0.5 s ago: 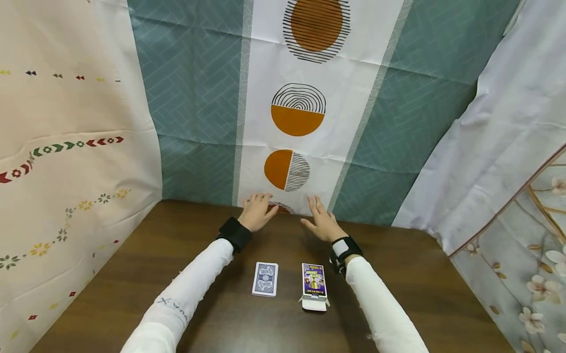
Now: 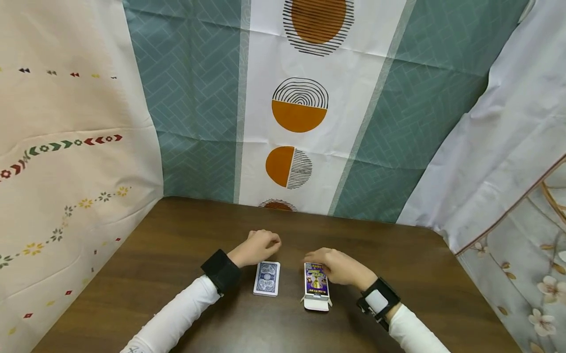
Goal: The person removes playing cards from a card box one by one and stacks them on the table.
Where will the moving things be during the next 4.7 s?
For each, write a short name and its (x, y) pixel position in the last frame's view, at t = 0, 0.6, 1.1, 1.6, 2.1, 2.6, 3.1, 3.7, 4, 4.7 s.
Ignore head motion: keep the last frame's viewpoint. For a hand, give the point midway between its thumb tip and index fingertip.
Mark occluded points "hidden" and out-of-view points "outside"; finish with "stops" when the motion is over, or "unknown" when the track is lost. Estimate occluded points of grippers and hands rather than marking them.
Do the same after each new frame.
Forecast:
left hand: (278, 246) (272, 257) (286, 279) (296, 285) (293, 283) (290, 283) (291, 283) stops
right hand: (310, 264) (314, 284) (314, 287) (308, 282) stops

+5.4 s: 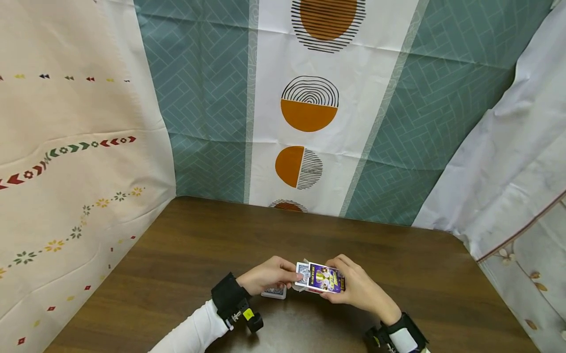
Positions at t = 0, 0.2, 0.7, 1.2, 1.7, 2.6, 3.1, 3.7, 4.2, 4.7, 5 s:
blue-backed playing card: (303, 275) (299, 271) (286, 262) (271, 272) (273, 276) (274, 289) stops
left hand: (300, 280) (290, 275) (269, 258) (266, 258) (270, 260) (295, 274) (306, 277) (306, 281) (308, 282) (289, 277) (279, 270)

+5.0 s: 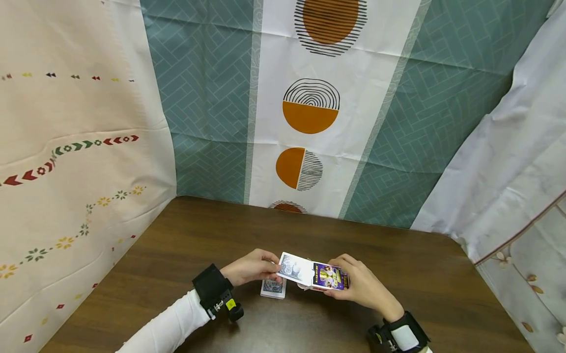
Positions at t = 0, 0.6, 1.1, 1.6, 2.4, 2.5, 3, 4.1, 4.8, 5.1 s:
blue-backed playing card: (295, 269) (276, 272) (275, 276) (273, 277) (275, 278) (275, 279) (274, 287) stops
blue-backed playing card: hidden hidden hidden hidden hidden hidden hidden (308, 273) (299, 268) (281, 267)
left hand: (279, 270) (264, 258) (266, 255) (266, 258) (266, 259) (266, 258) (298, 274) (302, 278) (282, 268) (268, 255)

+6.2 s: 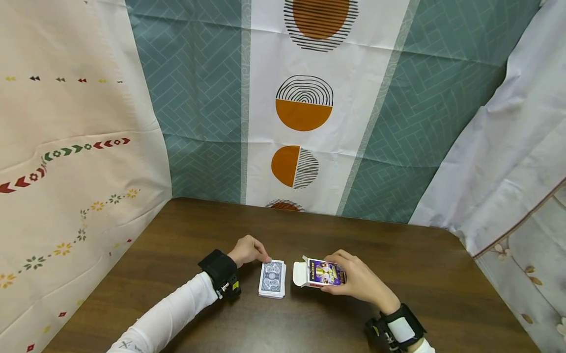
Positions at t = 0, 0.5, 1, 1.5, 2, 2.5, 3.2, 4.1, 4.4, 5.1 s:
blue-backed playing card: hidden hidden hidden hidden hidden hidden (289, 270) (268, 272) (270, 277) (270, 287)
left hand: (265, 261) (266, 263) (272, 257) (298, 272) (298, 274) (297, 274) (279, 268) (266, 256) (271, 260) (274, 257)

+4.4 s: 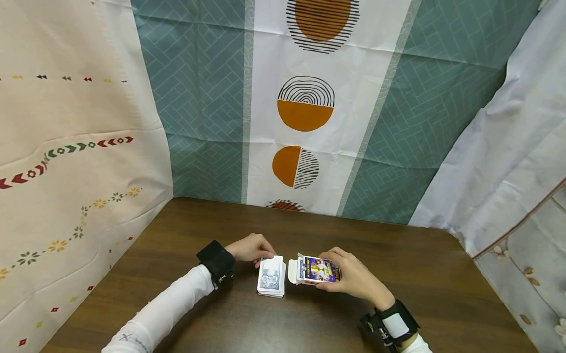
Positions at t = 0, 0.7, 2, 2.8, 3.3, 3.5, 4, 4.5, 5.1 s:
blue-backed playing card: hidden hidden (290, 265) (284, 262) (266, 268) (265, 269) (268, 274) (268, 273) (277, 284)
left hand: (271, 259) (274, 256) (276, 272) (267, 262) (258, 253) (258, 254) (260, 258) (262, 257) (265, 256)

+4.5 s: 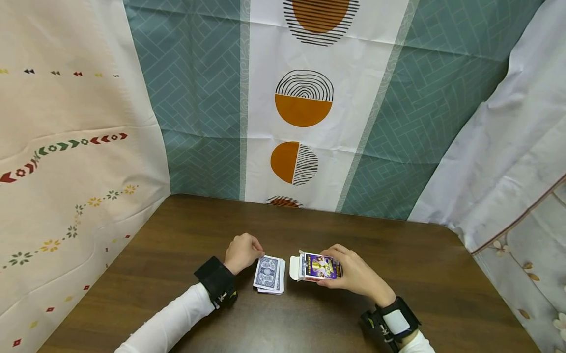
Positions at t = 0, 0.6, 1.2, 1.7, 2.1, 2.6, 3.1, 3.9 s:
blue-backed playing card: (266, 273) (276, 284) stops
blue-backed playing card: hidden hidden hidden (302, 263) (294, 261) (280, 254) (267, 270) (268, 273)
left hand: (261, 255) (264, 254) (298, 270) (298, 270) (281, 266) (262, 251) (259, 255) (267, 254)

